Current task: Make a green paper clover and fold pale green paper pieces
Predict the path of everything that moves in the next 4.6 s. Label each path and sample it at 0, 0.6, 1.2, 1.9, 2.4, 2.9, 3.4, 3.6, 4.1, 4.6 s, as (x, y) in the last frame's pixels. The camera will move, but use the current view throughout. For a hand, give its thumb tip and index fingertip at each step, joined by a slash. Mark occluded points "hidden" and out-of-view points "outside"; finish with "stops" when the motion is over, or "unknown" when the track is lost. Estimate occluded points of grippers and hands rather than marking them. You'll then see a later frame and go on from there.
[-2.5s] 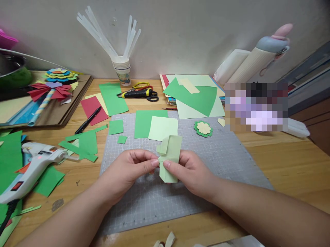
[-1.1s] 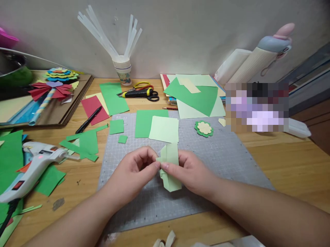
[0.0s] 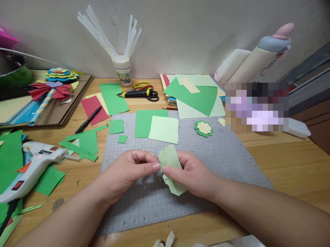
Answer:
pale green folded paper: (172, 169) (172, 169) (171, 172) (172, 171) (168, 175) (169, 171) (171, 171) (171, 170) (168, 171) (167, 167)
left hand: (162, 165)/(156, 172) (161, 165)/(154, 173) (161, 166)/(156, 172) (160, 164)/(157, 170) (158, 166)/(157, 170) (161, 159)/(161, 164) (161, 159)/(160, 166) (162, 160)/(161, 163) (163, 163)/(158, 164) (160, 159)/(158, 162)
right hand: (161, 171)/(167, 174) (161, 169)/(164, 175) (160, 173)/(167, 177) (160, 165)/(167, 173) (162, 167)/(170, 177) (161, 161)/(163, 167) (161, 161)/(166, 169) (161, 160)/(166, 168) (160, 161)/(163, 167) (160, 160)/(158, 162)

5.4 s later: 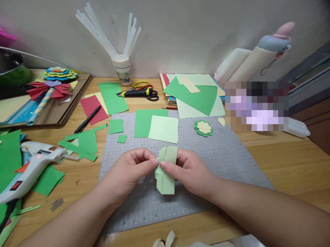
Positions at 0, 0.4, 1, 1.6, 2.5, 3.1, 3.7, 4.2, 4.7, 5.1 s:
pale green folded paper: (166, 169) (167, 171) (170, 171) (168, 169) (161, 158) (163, 162) (165, 166) (165, 161) (164, 163) (165, 165)
left hand: (161, 158)/(155, 166) (161, 161)/(156, 168) (160, 162)/(156, 170) (156, 155)/(158, 164) (149, 156)/(150, 159) (154, 159)/(154, 164) (154, 163)/(153, 168) (159, 157)/(161, 156) (159, 154)/(155, 160) (162, 154)/(157, 163)
right hand: (160, 162)/(160, 165) (163, 164)/(160, 170) (161, 165)/(163, 169) (161, 160)/(160, 167) (164, 159)/(164, 147) (162, 161)/(164, 161) (161, 166)/(163, 169) (163, 157)/(167, 161) (161, 161)/(164, 162) (162, 162)/(165, 166)

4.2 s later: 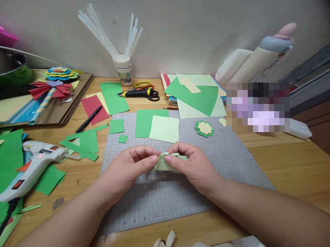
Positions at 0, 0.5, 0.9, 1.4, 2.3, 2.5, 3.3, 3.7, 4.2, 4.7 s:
pale green folded paper: (166, 161) (165, 163) (166, 165) (169, 158) (156, 146) (156, 146) (156, 150) (157, 151) (151, 146) (158, 152)
left hand: (160, 157)/(162, 156) (160, 155)/(156, 160) (163, 154)/(158, 163) (163, 160)/(156, 166) (162, 157)/(159, 160) (163, 156)/(161, 161) (164, 159)/(158, 160) (165, 161)/(154, 163) (157, 153)/(152, 158) (167, 162)/(163, 165)
right hand: (164, 157)/(168, 161) (162, 161)/(165, 162) (163, 162)/(166, 166) (162, 161)/(168, 156) (162, 157)/(167, 161) (161, 158)/(166, 162) (160, 162)/(166, 163) (159, 168)/(163, 166) (161, 161)/(169, 166) (157, 171)/(160, 172)

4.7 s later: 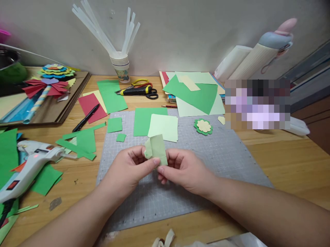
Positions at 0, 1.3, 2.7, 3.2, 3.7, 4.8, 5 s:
pale green folded paper: (156, 150) (156, 147) (163, 174) (162, 173) (164, 170) (160, 157) (162, 159)
left hand: (165, 161)/(161, 164) (147, 151)/(146, 139) (160, 162)/(158, 168) (159, 164)/(157, 171) (156, 166)/(155, 173) (154, 153)/(150, 155) (157, 155)/(153, 160)
right hand: (155, 170)/(158, 171) (160, 156)/(168, 162) (166, 168)/(171, 175) (167, 166)/(167, 171) (174, 165)/(174, 170) (158, 161)/(163, 159) (159, 160)/(164, 159)

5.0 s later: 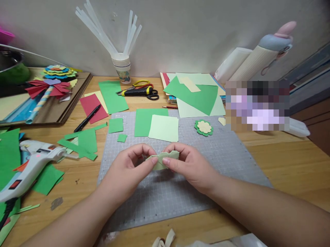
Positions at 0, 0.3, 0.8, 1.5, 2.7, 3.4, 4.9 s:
pale green folded paper: (163, 160) (163, 163) (162, 163) (163, 159) (160, 152) (160, 151) (157, 151)
left hand: (158, 155)/(154, 160) (159, 157)/(156, 163) (159, 155)/(156, 152) (162, 160)/(162, 159) (153, 161)/(158, 157) (163, 168)/(165, 161) (164, 165)/(167, 168)
right hand: (160, 160)/(165, 159) (161, 162)/(165, 161) (164, 163)/(167, 163) (170, 163)/(169, 162) (171, 149)/(171, 164) (167, 151)/(171, 161) (163, 153)/(168, 162)

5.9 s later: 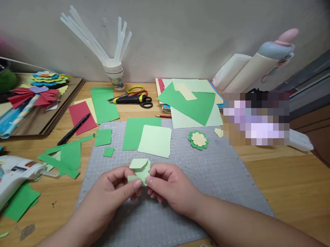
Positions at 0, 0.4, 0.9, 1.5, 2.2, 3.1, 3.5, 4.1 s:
pale green folded paper: (140, 172) (142, 171) (140, 177) (146, 175) (145, 177) (145, 175) stops
left hand: (143, 179)/(135, 191) (144, 179)/(139, 184) (149, 186)/(137, 190) (152, 193)/(151, 200) (148, 183)/(137, 182) (145, 178)/(138, 193) stops
right hand: (144, 180)/(152, 188) (145, 181)/(152, 189) (142, 186)/(148, 193) (148, 176)/(151, 187) (141, 186)/(142, 192) (143, 183)/(143, 189) stops

